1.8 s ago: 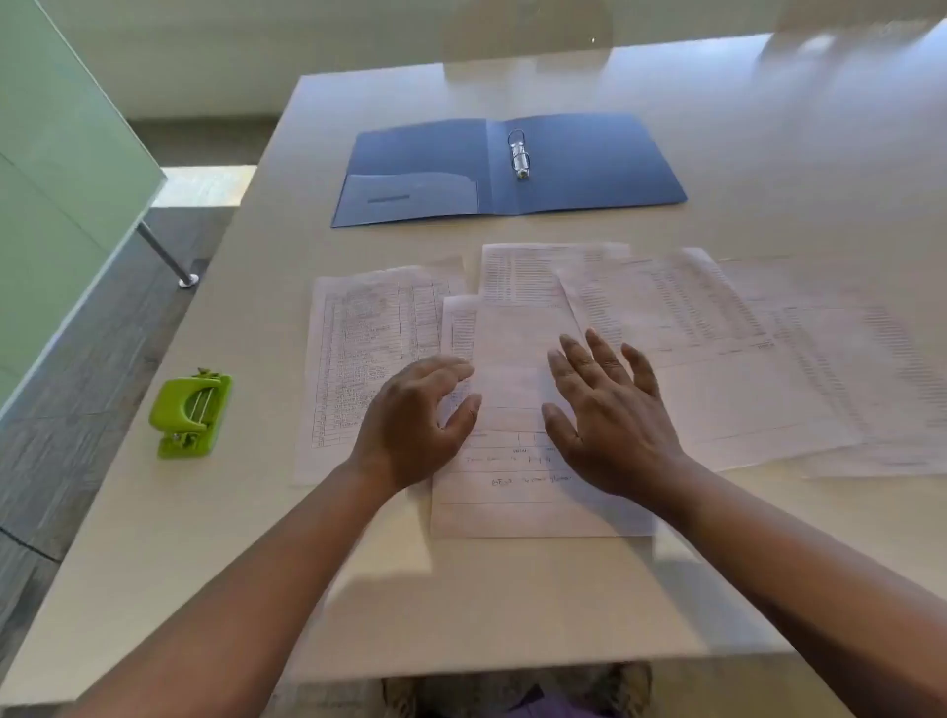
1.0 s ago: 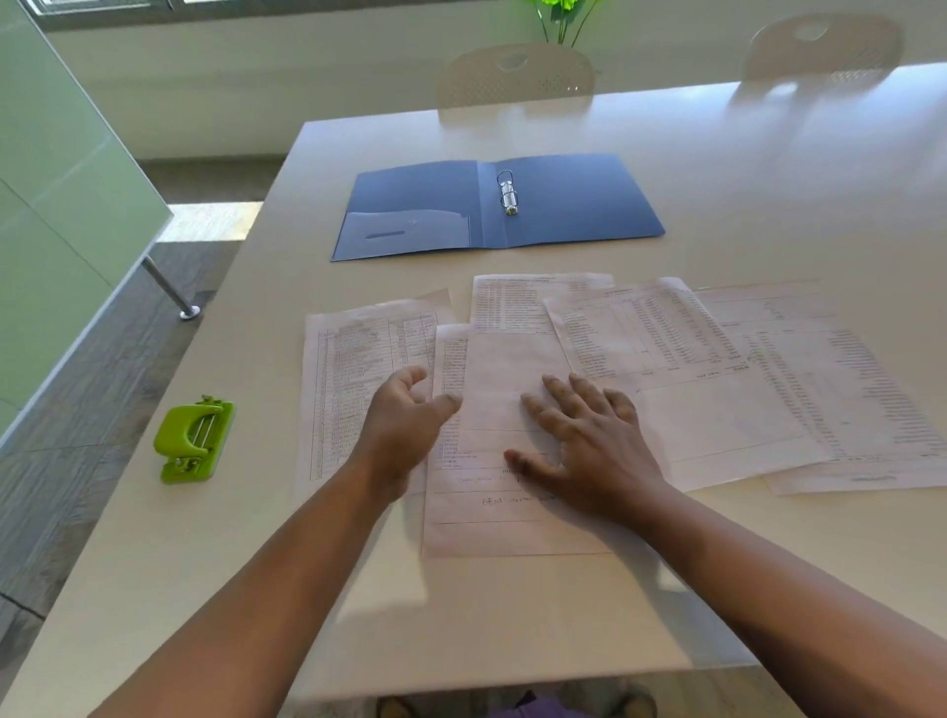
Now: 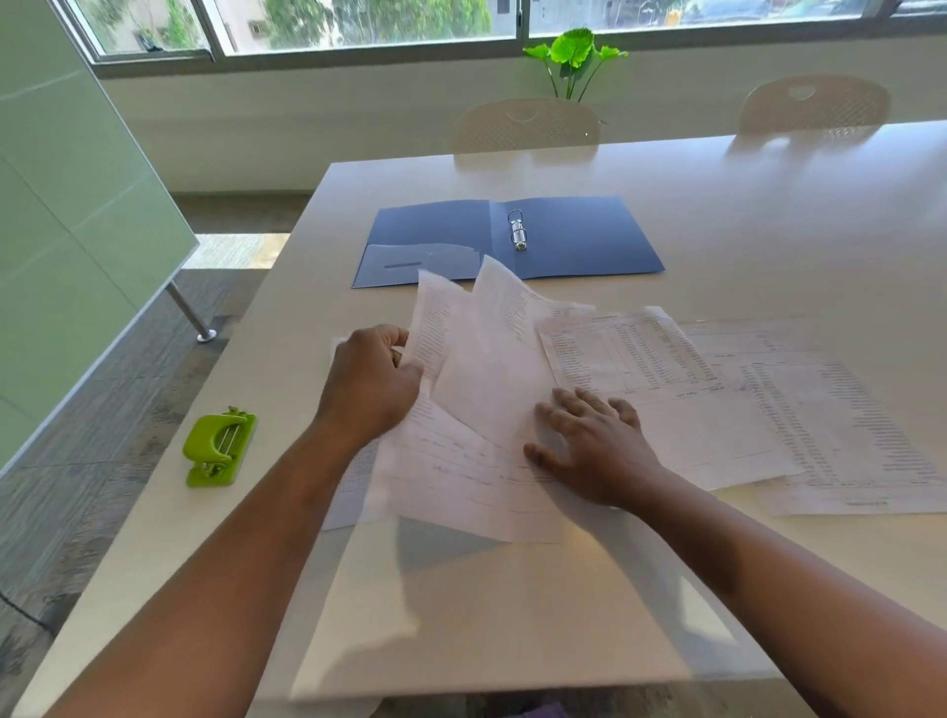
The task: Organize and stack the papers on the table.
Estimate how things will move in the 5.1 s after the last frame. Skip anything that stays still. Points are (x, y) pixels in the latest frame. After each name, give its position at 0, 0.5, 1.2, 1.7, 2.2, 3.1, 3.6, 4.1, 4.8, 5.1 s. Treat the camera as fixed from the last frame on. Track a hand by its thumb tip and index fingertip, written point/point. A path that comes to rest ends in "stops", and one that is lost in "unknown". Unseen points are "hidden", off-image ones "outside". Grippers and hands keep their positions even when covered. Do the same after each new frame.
printed sheet with handwritten notes: (451, 437) (386, 333) (401, 325) (458, 381) (464, 401) (464, 403) (465, 404) (467, 397) (501, 380) (521, 366)
printed sheet with dense table: (352, 481) (352, 481) (352, 481) (352, 481) (352, 481) (352, 481) (329, 433) hidden (242, 307) (331, 318)
left hand: (420, 360)/(416, 340) (350, 278)/(352, 252) (348, 269)/(345, 239) (372, 389)/(349, 368) (394, 418)/(329, 392) (383, 410)/(327, 388) (341, 359)/(342, 372) (315, 255)/(312, 253) (312, 221)/(315, 232) (315, 251)/(318, 261)
right hand: (528, 441)/(542, 398) (525, 431)/(537, 398) (477, 367)/(473, 360) (530, 374)/(518, 378) (521, 387)/(515, 398) (525, 389)/(517, 398) (525, 389)/(517, 400) (533, 382)/(518, 392) (545, 366)/(525, 367) (549, 354)/(528, 353)

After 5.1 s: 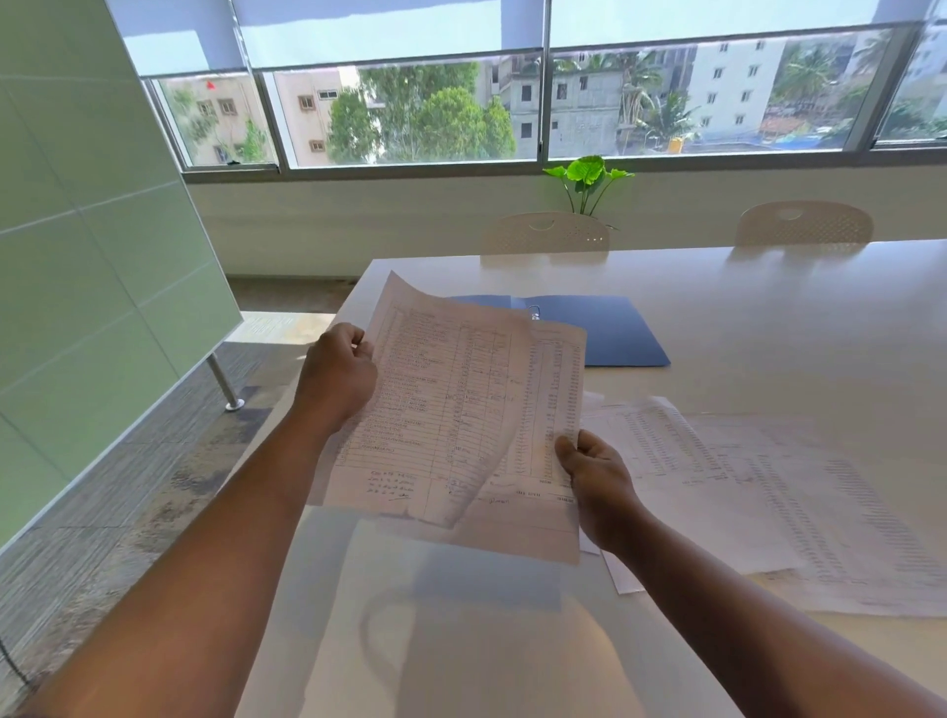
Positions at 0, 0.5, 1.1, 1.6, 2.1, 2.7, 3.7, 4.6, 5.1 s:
printed sheet with handwritten notes: (536, 444) (573, 380) (545, 385) (505, 391) (518, 350) (507, 386) (505, 391) (529, 464) (534, 488)
printed sheet with dense table: (432, 403) (421, 387) (419, 366) hidden hidden hidden hidden hidden hidden
left hand: (365, 339)/(366, 347) (340, 342)/(340, 344) (370, 329)/(381, 331) (418, 343)/(436, 349) (426, 327)/(434, 333) (446, 389)/(451, 383) (451, 408)/(460, 393) (481, 456)/(486, 453) (481, 474)/(489, 470)
right hand: (561, 436)/(542, 434) (618, 385)/(602, 388) (608, 395)/(587, 389) (571, 400)/(579, 380) (572, 369)/(577, 360) (547, 411)/(543, 398) (548, 437)/(537, 419) (660, 463)/(697, 440) (677, 489)/(724, 473)

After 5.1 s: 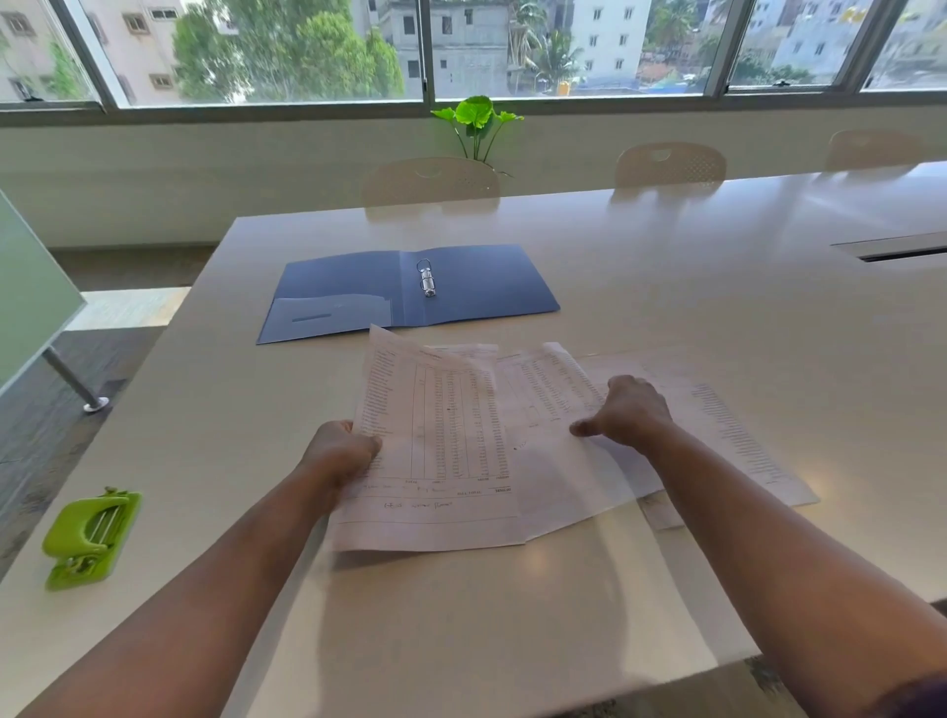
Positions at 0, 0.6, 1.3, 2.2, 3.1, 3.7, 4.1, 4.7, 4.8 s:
printed sheet with handwritten notes: (432, 452) (430, 447) (401, 412) (353, 350) hidden hidden hidden hidden hidden
printed sheet with half-page table: (562, 437) (565, 431) (547, 377) (437, 372) (392, 337) (403, 375) (414, 363) (467, 429) (481, 436)
left hand: (374, 446)/(383, 441) (375, 442)/(383, 438) (344, 417)/(349, 413) (366, 361)/(393, 357) (354, 347)/(356, 337) (368, 379)/(374, 366) (373, 379)/(379, 366) (405, 421)/(408, 413) (414, 425)/(419, 418)
right hand: (569, 430)/(608, 408) (599, 399)/(597, 411) (619, 348)/(610, 359) (534, 356)/(526, 369) (501, 352)/(498, 342) (490, 388)/(481, 368) (496, 385)/(484, 368) (615, 394)/(621, 379) (634, 402)/(648, 384)

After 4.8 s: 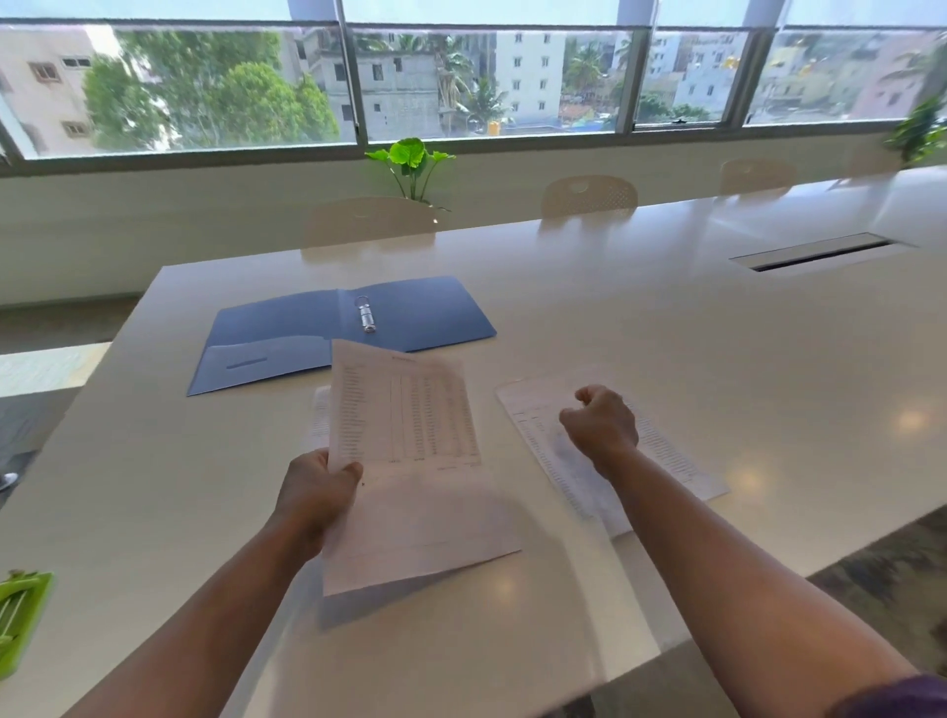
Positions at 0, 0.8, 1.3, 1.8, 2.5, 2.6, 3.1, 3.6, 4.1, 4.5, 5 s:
printed sheet with half-page table: (411, 463) (426, 481) (426, 480) (418, 479) (352, 444) (352, 444) (345, 438) (374, 438) hidden hidden hidden
printed sheet with long table: (592, 459) (592, 459) (586, 443) (564, 443) (461, 416) (454, 406) (437, 356) (395, 326) (387, 341) (399, 353) (364, 374)
left hand: (355, 462)/(361, 454) (373, 481)/(377, 476) (370, 483)/(375, 478) (361, 474)/(366, 472) (301, 437)/(303, 430) (296, 439)/(299, 431) (288, 433)/(291, 424) (329, 404)/(349, 396) (344, 391)/(356, 381) (345, 385)/(351, 373) (305, 386)/(319, 386)
right hand: (566, 416)/(577, 397) (594, 445)/(646, 423) (584, 447)/(634, 430) (587, 420)/(598, 389) (514, 345)/(509, 344) (497, 339)/(507, 344) (497, 313)/(512, 335) (403, 345)/(415, 367) (345, 390)/(354, 367) (361, 399)/(345, 377) (459, 339)/(504, 314)

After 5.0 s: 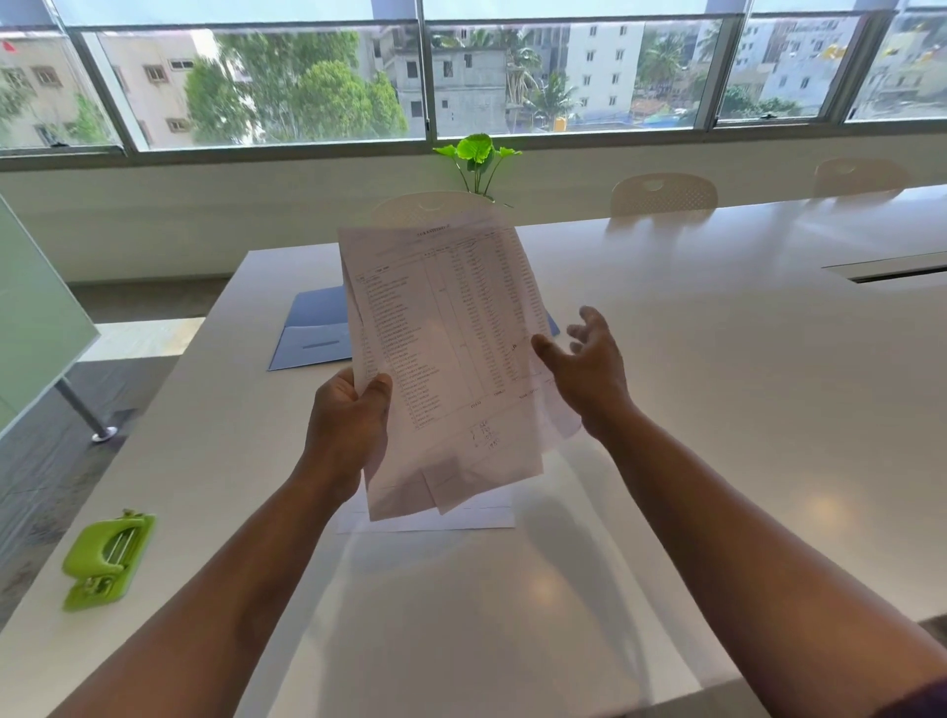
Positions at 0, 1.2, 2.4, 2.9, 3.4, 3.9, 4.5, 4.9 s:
printed sheet with long table: (451, 360) (457, 364) (457, 357) (464, 373) (489, 433) (485, 435) (487, 427) (490, 401)
printed sheet with handwritten figures: (466, 515) (466, 515) (466, 515) (466, 515) (466, 515) (394, 441) (377, 378) (403, 391)
left hand: (384, 368)/(396, 369) (395, 370)/(401, 367) (406, 401)/(408, 388) (413, 414)/(417, 408) (398, 431)/(353, 422) (393, 426)/(381, 435) (383, 359)/(375, 365) (458, 359)/(447, 368)
right hand: (532, 334)/(577, 311) (499, 375)/(500, 356) (503, 408)/(492, 377) (511, 390)/(503, 385) (526, 431)/(525, 432) (520, 430)/(521, 434) (520, 426)/(519, 427) (498, 414)/(487, 400)

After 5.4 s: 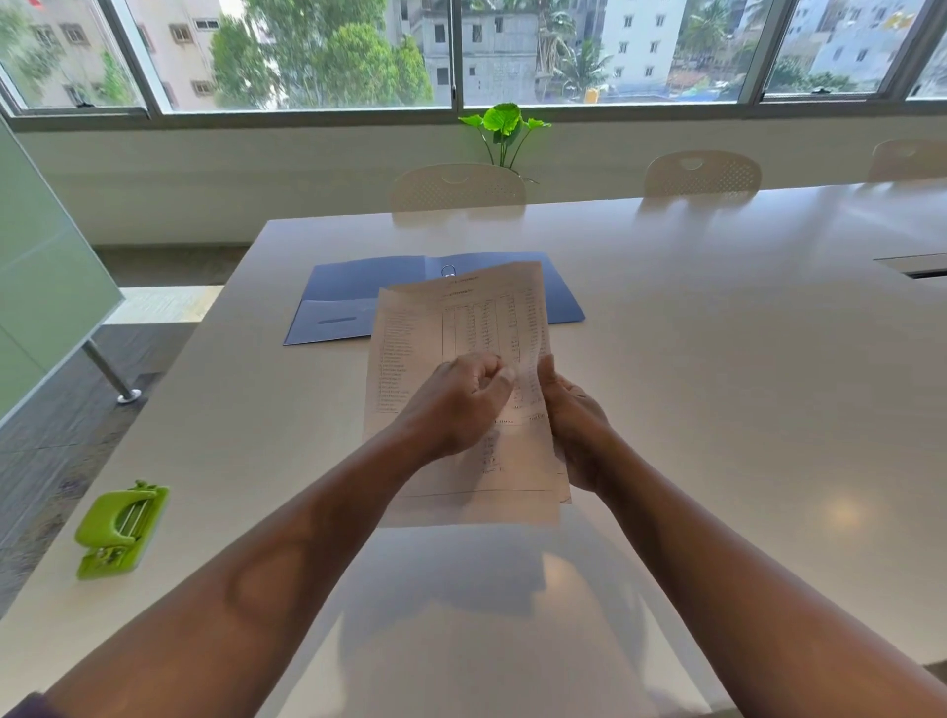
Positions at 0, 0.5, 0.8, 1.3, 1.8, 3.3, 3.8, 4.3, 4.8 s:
printed sheet with handwritten figures: (459, 392) (475, 371) (474, 357) (470, 317) (460, 354) (464, 381) (432, 445) (435, 450) (442, 460)
left hand: (513, 369)/(511, 394) (416, 355)/(372, 322) (401, 350)/(404, 342) (390, 327)/(391, 332) (392, 334)/(396, 328) (396, 387)/(419, 384) (323, 327)/(365, 325) (330, 330)/(360, 324) (333, 330)/(354, 333)
right hand: (539, 355)/(503, 367) (535, 378)/(528, 364) (536, 365)/(524, 353) (541, 353)/(530, 346) (524, 364)/(519, 350) (518, 382)/(506, 379) (496, 435)/(488, 435) (494, 444)/(488, 437) (500, 439)/(492, 423)

